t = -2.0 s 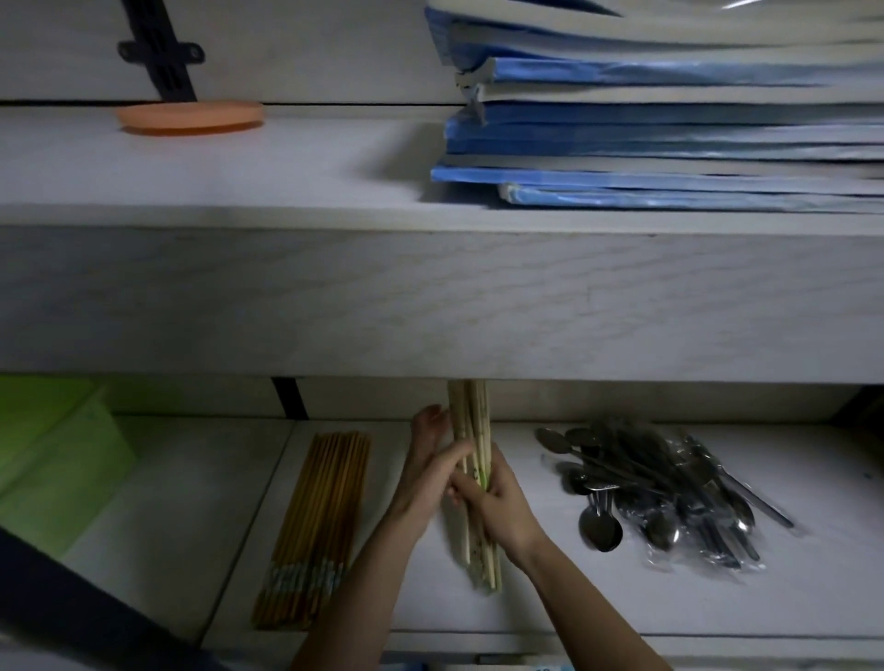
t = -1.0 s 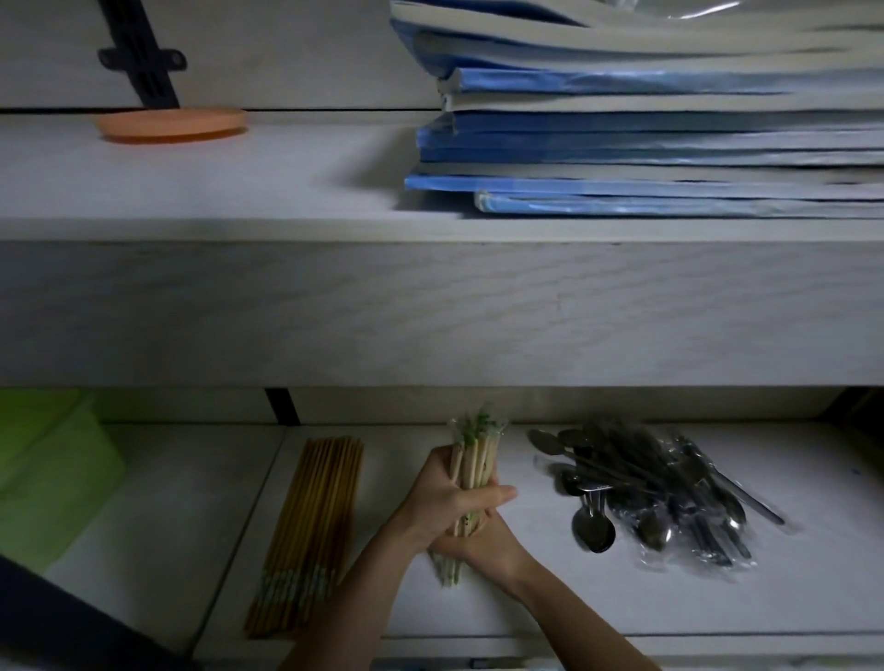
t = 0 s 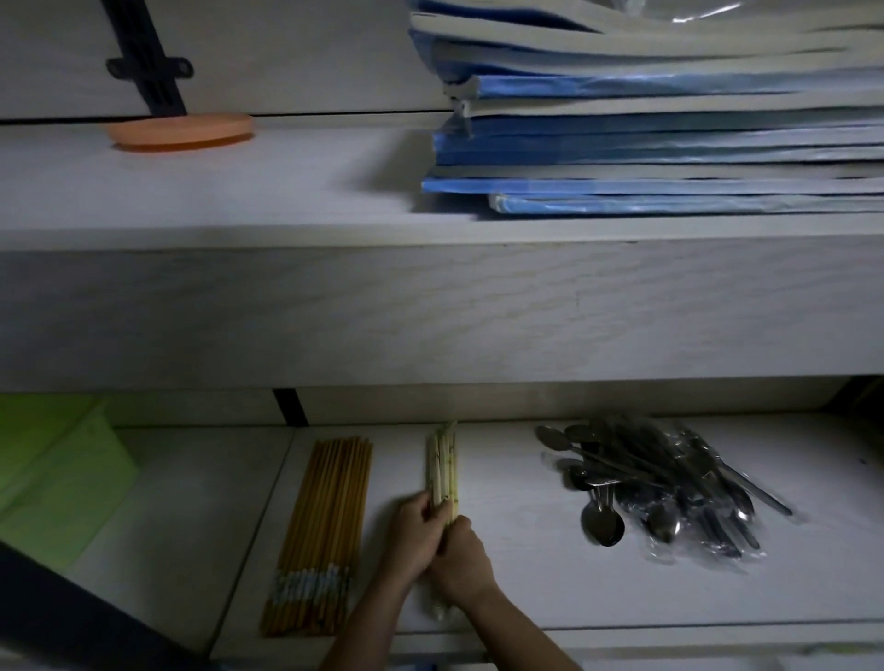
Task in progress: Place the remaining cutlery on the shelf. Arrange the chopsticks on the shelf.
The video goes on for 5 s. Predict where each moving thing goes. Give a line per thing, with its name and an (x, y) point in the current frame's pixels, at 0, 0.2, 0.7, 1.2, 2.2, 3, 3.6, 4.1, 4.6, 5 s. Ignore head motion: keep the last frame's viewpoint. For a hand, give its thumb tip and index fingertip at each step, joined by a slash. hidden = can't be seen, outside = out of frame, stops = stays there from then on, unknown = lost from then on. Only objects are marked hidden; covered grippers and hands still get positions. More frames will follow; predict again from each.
bundle of wrapped pale chopsticks: (443, 515) (444, 517) (444, 522) (439, 520) (474, 522) stops
metal spoon: hidden hidden hidden hidden hidden (584, 480) (502, 524) (556, 540) (596, 528) (558, 517)
metal spoon: hidden hidden hidden hidden hidden hidden (603, 510) (607, 438) (585, 517) (563, 517)
left hand: (450, 499)/(454, 498) (445, 502)/(450, 512) (452, 586)/(439, 508) (453, 612)/(436, 506) (570, 505)/(580, 521) (559, 478)/(574, 487) (493, 481)/(499, 480) (526, 487)/(532, 466) (551, 463)/(547, 455) (518, 469)/(539, 462)
right hand: (423, 537)/(441, 524) (437, 537)/(452, 519) (458, 545)/(463, 514) (453, 546)/(464, 509) (651, 511)/(632, 507) (654, 504)/(633, 507) (607, 516)/(587, 502) (596, 412)/(586, 417) (559, 483)/(563, 486) (574, 505)/(573, 520)

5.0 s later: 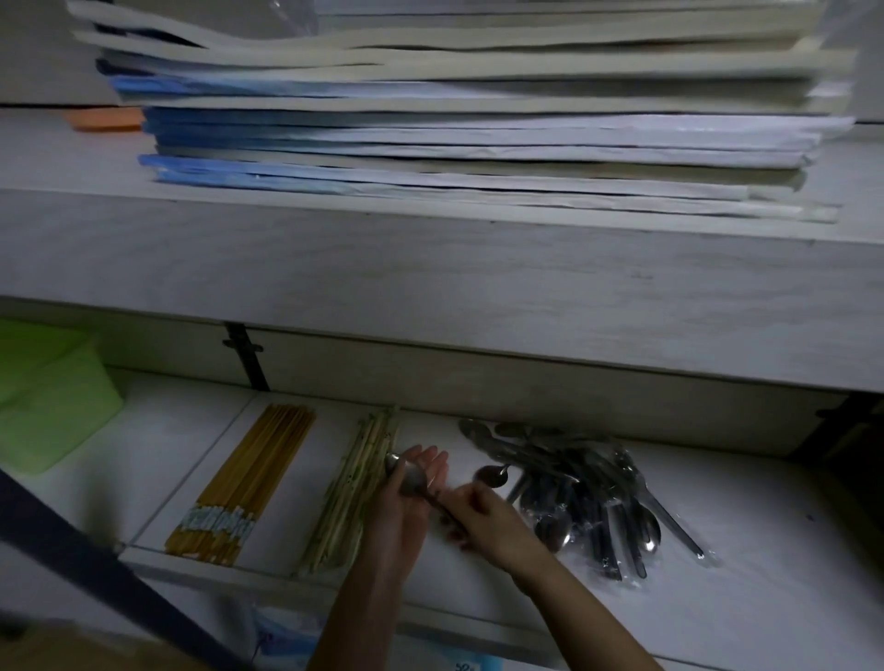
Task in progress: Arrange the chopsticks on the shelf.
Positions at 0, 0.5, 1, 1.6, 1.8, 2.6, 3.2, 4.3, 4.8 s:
metal spoon: (434, 502) (431, 529) (419, 544) (407, 502) (407, 501) (413, 501) (429, 521) (430, 536) (454, 524)
metal spoon: (434, 501) (431, 527) (419, 543) hidden hidden hidden hidden hidden hidden
metal spoon: hidden hidden (489, 515) (417, 509) (418, 507) (417, 503) (430, 519) (435, 533) (460, 520)
metal spoon: hidden hidden hidden hidden hidden (510, 446) (510, 446) (508, 443) (487, 440)
left hand: (411, 452)/(425, 447) (398, 471)/(410, 466) (387, 484)/(399, 479) (394, 483)/(413, 476) (398, 474)/(417, 468) (413, 471)/(417, 485) (387, 465)/(406, 464) (397, 481)/(407, 472) (424, 472)/(434, 461)
right hand: (439, 490)/(443, 506) (478, 502)/(475, 529) (492, 495)/(484, 494) (424, 501)/(403, 464) (418, 516)/(412, 489) (414, 516)/(409, 513) (442, 527)/(442, 560) (513, 447)/(520, 455) (509, 443)/(503, 465)

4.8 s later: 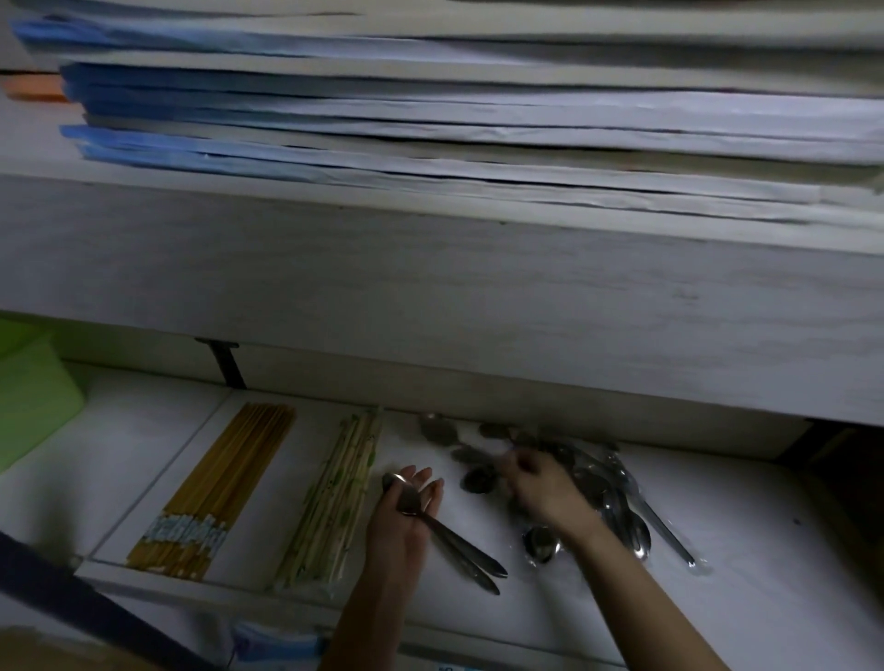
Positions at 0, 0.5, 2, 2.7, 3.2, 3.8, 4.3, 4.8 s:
metal spoon: (441, 534) (453, 530) (417, 546) (418, 545) (430, 548) (446, 551) (439, 543) (430, 548)
metal spoon: (477, 450) (457, 522) (416, 544) (417, 544) hidden hidden hidden hidden
metal spoon: (492, 476) (492, 476) (488, 481) (459, 421) (433, 521) (447, 547) (442, 543) (431, 547)
left hand: (410, 479)/(419, 468) (414, 471)/(432, 463) (377, 484)/(398, 471) (381, 483)/(398, 473) (415, 484)/(427, 473) (418, 483)/(433, 476) (402, 484)/(423, 481) (382, 488)/(400, 485)
right hand: (499, 450)/(493, 473) (473, 521)/(482, 551) (478, 473)/(463, 457) (445, 397)/(433, 399) (416, 498)/(431, 506) (426, 502)/(445, 517) (441, 548)/(458, 582) (540, 499)/(543, 485)

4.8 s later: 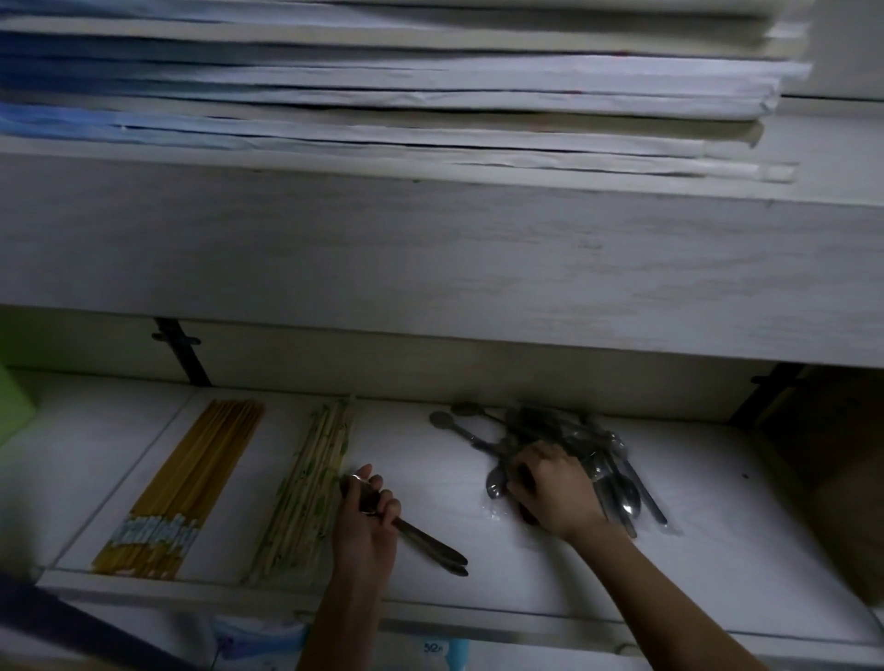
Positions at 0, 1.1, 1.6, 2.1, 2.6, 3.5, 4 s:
metal spoon: (405, 527) (428, 523) (427, 526) (428, 529) (447, 532) (455, 523) (459, 518)
metal spoon: hidden hidden hidden (551, 449) (538, 464) (464, 511) (460, 517)
left hand: (355, 473)/(373, 469) (382, 464)/(400, 461) (383, 466)/(399, 466) (382, 470)/(399, 468) (413, 469)/(432, 462) (442, 463)/(464, 469) (436, 466)/(447, 466)
right hand: (510, 472)/(513, 459) (546, 506)/(542, 503) (530, 511)/(515, 502) (537, 425)/(516, 414) (506, 418)/(498, 412) (451, 492)/(465, 501) (466, 515)/(474, 558)

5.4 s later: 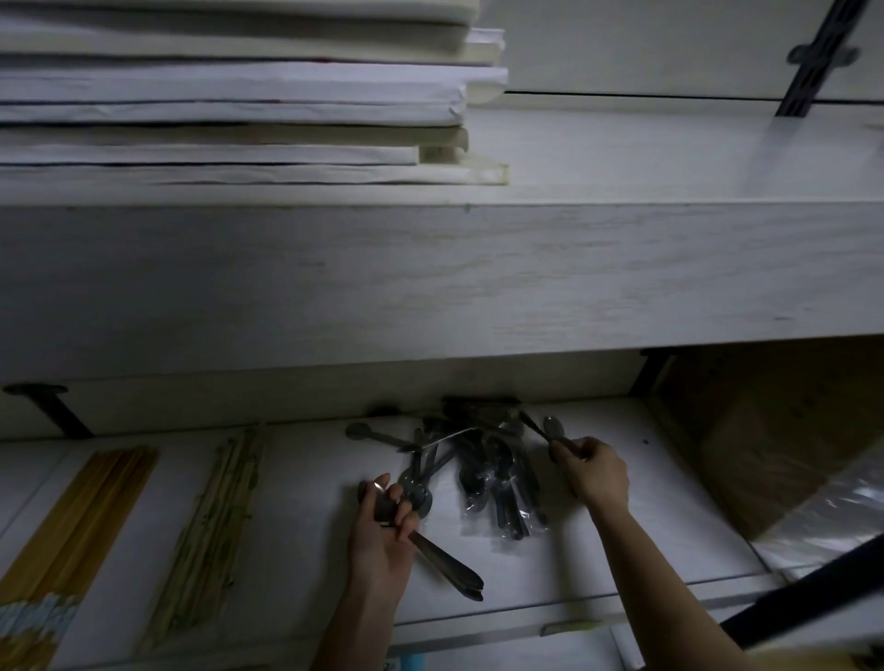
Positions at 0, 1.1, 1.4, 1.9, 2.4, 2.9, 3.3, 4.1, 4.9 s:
metal spoon: (421, 544) hidden hidden (398, 542) (383, 548) stops
metal spoon: (548, 439) (411, 520) (397, 528) (393, 541) (381, 547) hidden hidden hidden hidden
pile of plastic-wrapped spoons: (486, 468) (486, 468) (486, 468) (486, 468) (496, 464) (499, 466) (503, 462) (513, 463) (514, 463)
left hand: (375, 480)/(390, 479) (377, 479)/(423, 474) (388, 475)/(411, 474) (353, 474)/(373, 471) (331, 485)/(354, 481) (340, 481)/(363, 477) stops
right hand: (552, 441)/(559, 449) (395, 571)/(387, 526) (388, 519)/(382, 496) (405, 515)/(411, 547) (503, 480)/(521, 452) (549, 456)/(544, 436) (495, 488)/(502, 469) (493, 474)/(490, 472) (524, 459)/(515, 441)

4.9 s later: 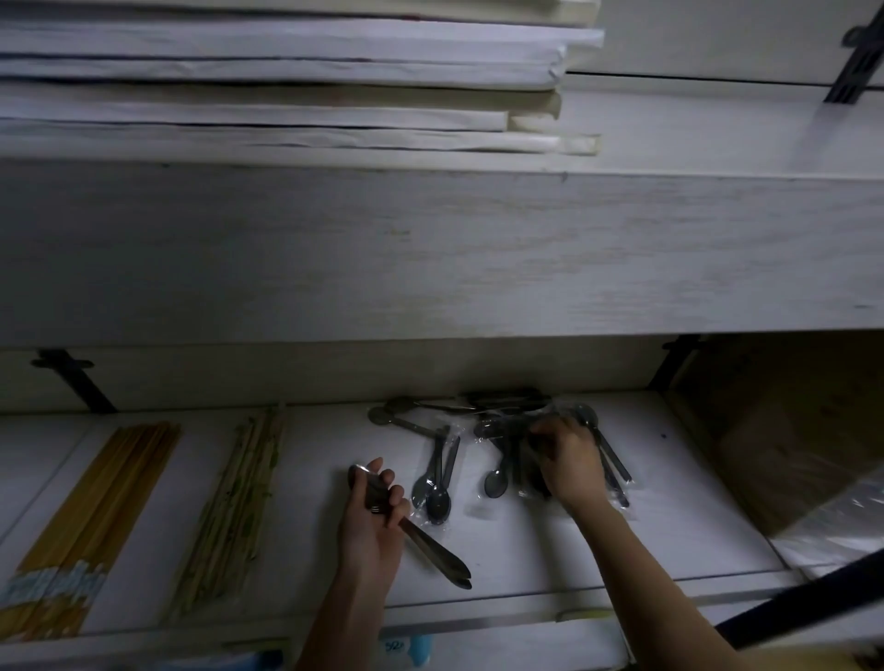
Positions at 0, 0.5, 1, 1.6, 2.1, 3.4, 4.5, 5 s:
metal spoon: (409, 528) (394, 527) (380, 533) (387, 515) (419, 514) (411, 512) (417, 522) (443, 558)
metal spoon: (438, 407) (438, 407) (435, 418) (390, 392) (412, 496) (409, 503) (419, 517) hidden
metal spoon: hidden hidden hidden hidden (493, 415) (494, 418) (564, 424) (449, 525)
left hand: (364, 464)/(383, 463) (345, 464)/(367, 464) (328, 471)/(351, 464) (342, 464)/(363, 454) (362, 455)/(401, 456) (375, 449)/(384, 449) (391, 457)/(394, 459) (403, 464)/(437, 464)
right hand: (542, 448)/(533, 430) (476, 434)/(475, 419) (451, 411)/(449, 411) (393, 390)/(397, 398) (420, 482)/(418, 491) (486, 408)/(503, 417) (547, 409)/(549, 424) (459, 531)/(464, 550)

